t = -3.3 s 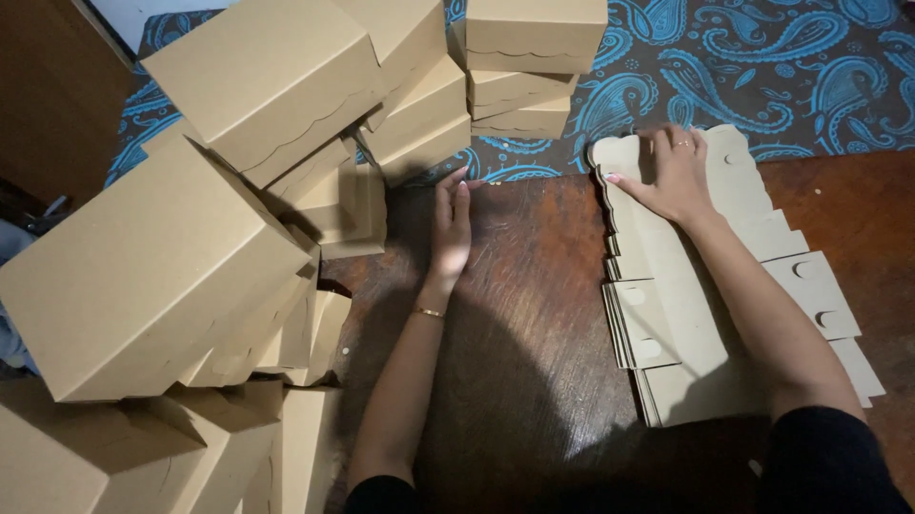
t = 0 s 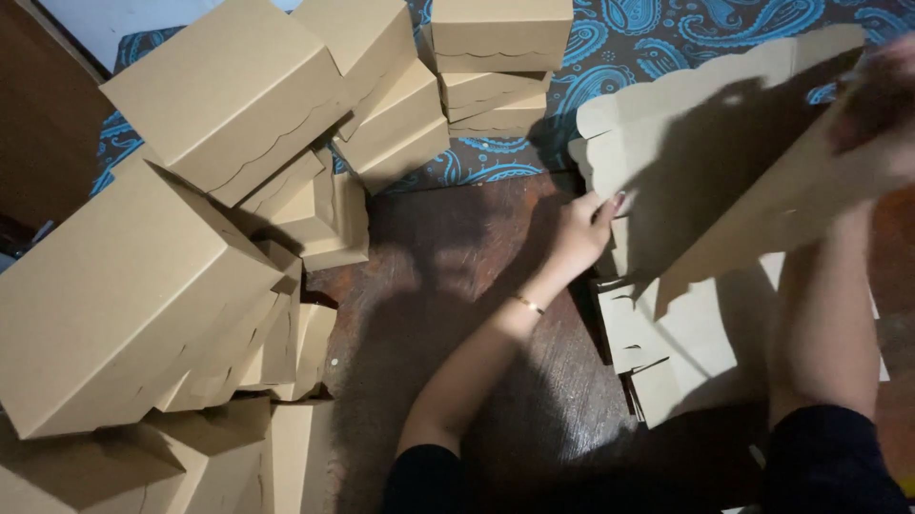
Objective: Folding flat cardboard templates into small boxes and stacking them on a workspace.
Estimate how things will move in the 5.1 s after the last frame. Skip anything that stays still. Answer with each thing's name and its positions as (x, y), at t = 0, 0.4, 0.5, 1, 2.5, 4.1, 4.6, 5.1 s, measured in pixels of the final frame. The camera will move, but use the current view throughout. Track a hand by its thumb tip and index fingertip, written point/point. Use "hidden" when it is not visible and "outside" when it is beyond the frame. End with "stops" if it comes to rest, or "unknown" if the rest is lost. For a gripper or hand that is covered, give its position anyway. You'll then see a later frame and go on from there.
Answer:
scalloped cardboard box template: (736, 243) (737, 257) (716, 257) (676, 278) (678, 263) hidden hidden (692, 111)
left hand: (619, 198)/(618, 210) (661, 205)/(634, 240) (678, 222)/(653, 203) (647, 234)/(640, 250) (610, 239)/(617, 231) (634, 228)/(614, 244) (617, 213)/(574, 168) (407, 202)/(496, 151)
right hand: (862, 111)/(868, 109) (911, 82)/(834, 99) (833, 85)/(786, 110) (675, 121)/(676, 178) (737, 134)/(735, 136) unknown

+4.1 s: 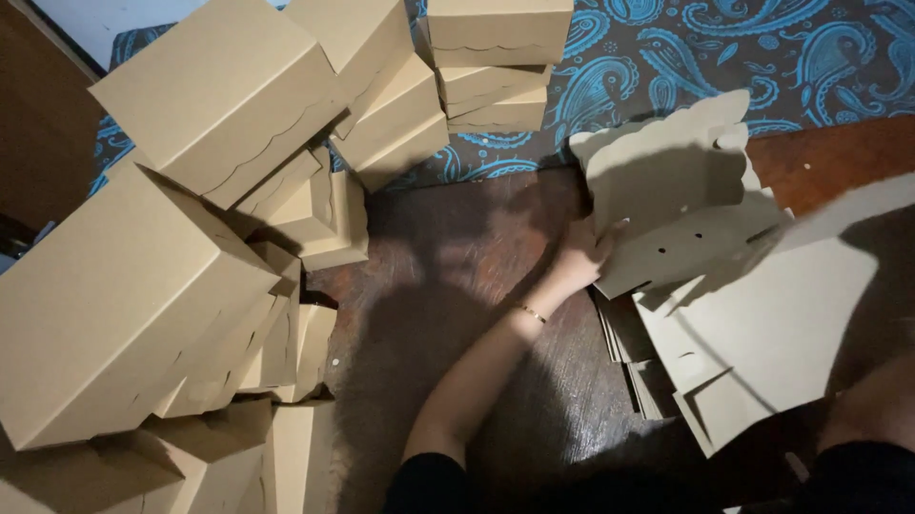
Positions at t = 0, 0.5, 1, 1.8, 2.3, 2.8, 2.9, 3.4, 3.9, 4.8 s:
scalloped cardboard box template: hidden hidden (697, 101) (508, 300) (502, 317) (514, 337) (515, 338) (514, 337) (508, 311) (506, 286)
left hand: (638, 222)/(617, 239) (620, 207)/(577, 162) (406, 199)/(496, 146) (437, 175)/(434, 170) (422, 174)/(442, 164) (454, 192)/(464, 208) (452, 193)/(452, 215) (456, 178)/(456, 219) (461, 183)/(461, 190) (435, 192)/(437, 176)

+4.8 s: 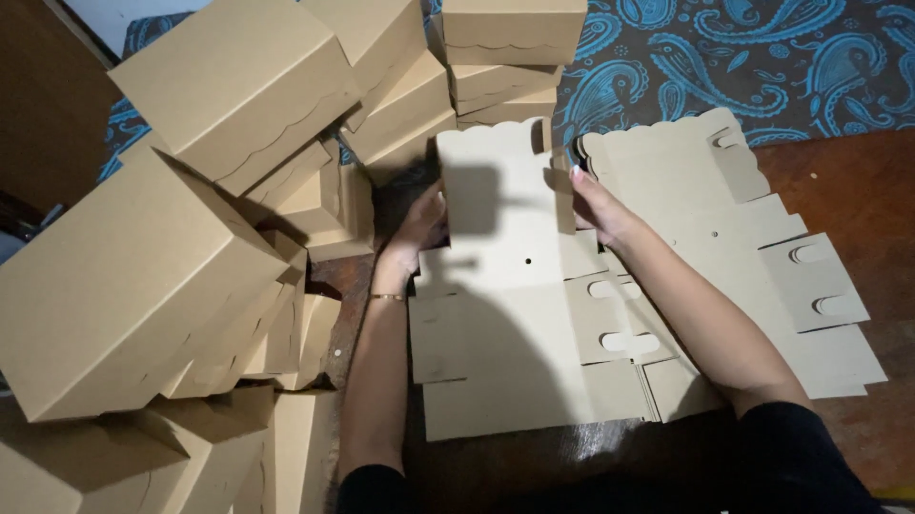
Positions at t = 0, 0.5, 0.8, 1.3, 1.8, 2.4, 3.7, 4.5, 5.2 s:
scalloped cardboard box template: (515, 286) (512, 277) (509, 281) (512, 287) (532, 301) (528, 315) (506, 274) (514, 268) (517, 266)
left hand: (449, 188)/(451, 172) (444, 194)/(441, 166) (451, 197)/(448, 166) (444, 188)/(440, 169) (450, 195)/(453, 182) (404, 176)/(452, 191) (419, 171)/(428, 172) (454, 220)/(459, 192) (464, 225)/(458, 194)
right hand: (571, 173)/(556, 174) (552, 186)/(549, 200) (537, 187)/(526, 208) (558, 164)/(553, 133) (566, 174)/(555, 167) (548, 187)/(546, 173) (550, 209)/(551, 211) (576, 195)/(567, 192) (588, 176)/(559, 160)

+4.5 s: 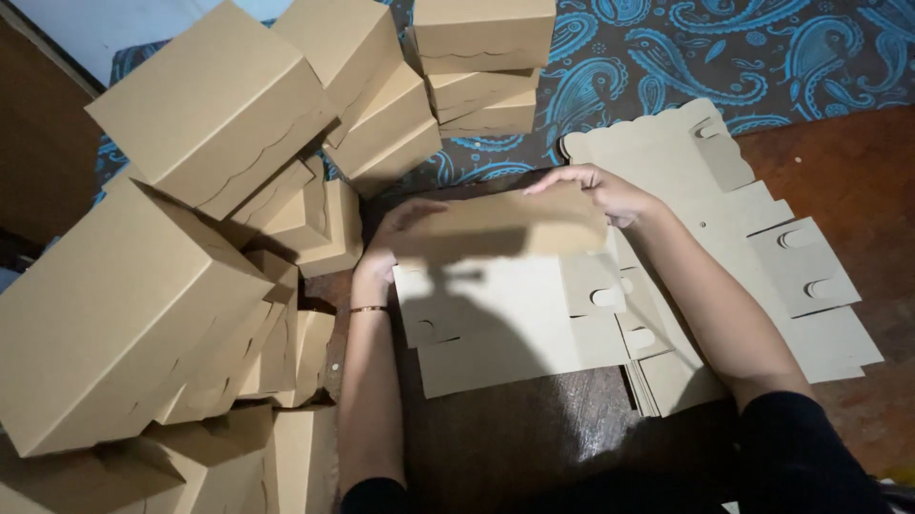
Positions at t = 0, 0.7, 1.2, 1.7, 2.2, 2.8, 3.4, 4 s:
scalloped cardboard box template: (503, 271) (506, 270) (502, 274) (499, 257) (496, 218) (507, 243) (508, 235) (506, 251)
left hand: (440, 228)/(444, 200) (450, 232)/(443, 202) (450, 225)/(444, 199) (411, 194)/(423, 179) (390, 195)/(403, 186) (432, 221)/(423, 188) (430, 221)/(432, 199) (430, 213)/(437, 194)
right hand: (559, 195)/(551, 192) (570, 175)/(540, 161) (540, 198)/(542, 194) (588, 216)/(559, 197) (561, 163)/(562, 156) (560, 174)/(559, 171) (572, 161)/(553, 147) (576, 181)/(555, 177)

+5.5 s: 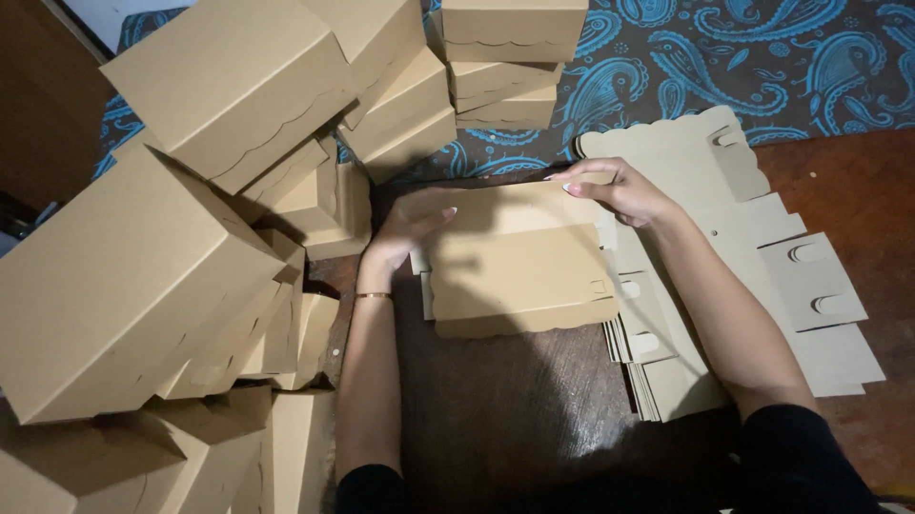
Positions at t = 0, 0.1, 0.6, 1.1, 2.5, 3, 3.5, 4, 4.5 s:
scalloped cardboard box template: (518, 254) (516, 255) (516, 253) (516, 259) (563, 146) (561, 156) (558, 205) (574, 196) (572, 176)
left hand: (462, 210)/(459, 190) (464, 208)/(462, 183) (455, 210)/(457, 190) (476, 195)/(478, 187) (453, 159)/(417, 115) (459, 195)/(457, 163) (452, 179)/(461, 168) (437, 173)/(442, 156) (463, 186)/(420, 164)
right hand: (571, 187)/(560, 172) (572, 185)/(561, 171) (568, 184)/(555, 171) (559, 189)/(547, 176) (680, 126)/(655, 112) (649, 155)/(639, 140) (641, 167)/(625, 154) (670, 112)/(648, 85) (680, 137)/(681, 110)

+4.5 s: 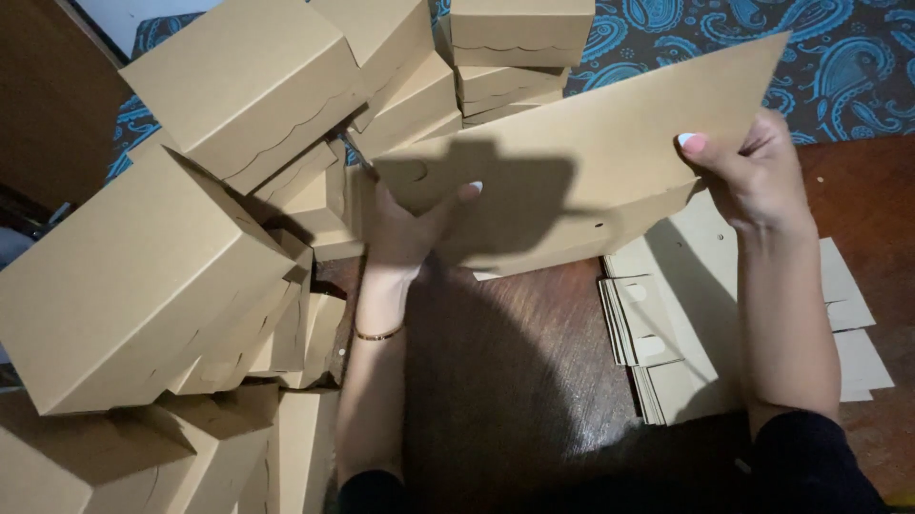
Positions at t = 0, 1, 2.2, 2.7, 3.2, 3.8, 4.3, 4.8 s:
scalloped cardboard box template: (579, 178) (628, 162) (557, 216) (558, 255) (558, 263) (522, 290) (522, 307) (524, 310)
left hand: (471, 187)/(428, 166) (442, 177)/(429, 176) (469, 180)/(480, 170) (484, 181)/(496, 156) (460, 158)/(504, 161) (478, 193)/(482, 207) (485, 205)/(493, 208) (424, 171)/(463, 171)
right hand: (686, 141)/(687, 114) (859, 169)/(854, 155) (700, 158)/(636, 156) (698, 188)/(650, 176) (611, 165)/(616, 203) (551, 192)/(552, 213) (576, 168)/(560, 175) (570, 159)/(557, 177)

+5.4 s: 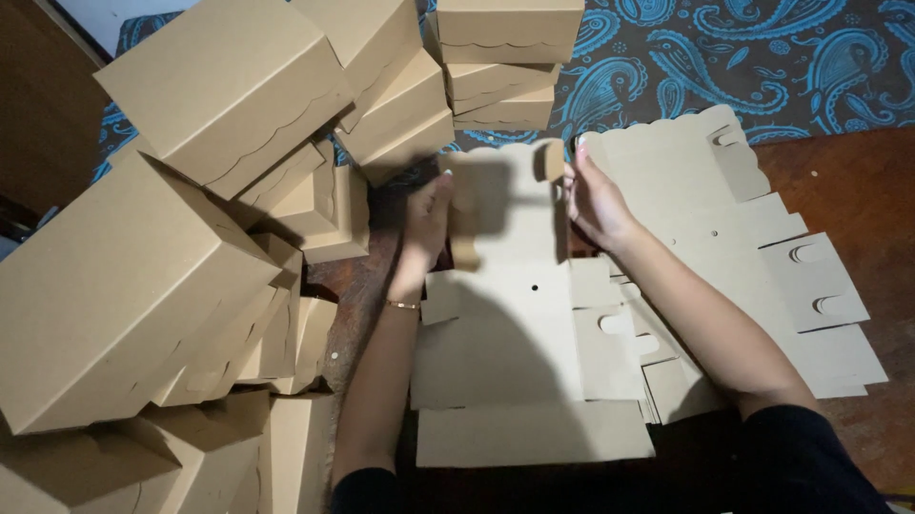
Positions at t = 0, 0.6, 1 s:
scalloped cardboard box template: (515, 307) (492, 287) (501, 272)
left hand: (445, 183)/(460, 188) (402, 169)/(421, 168) (406, 169)/(436, 166)
right hand: (566, 137)/(557, 178) (543, 277)/(521, 260) (549, 230)/(562, 246)

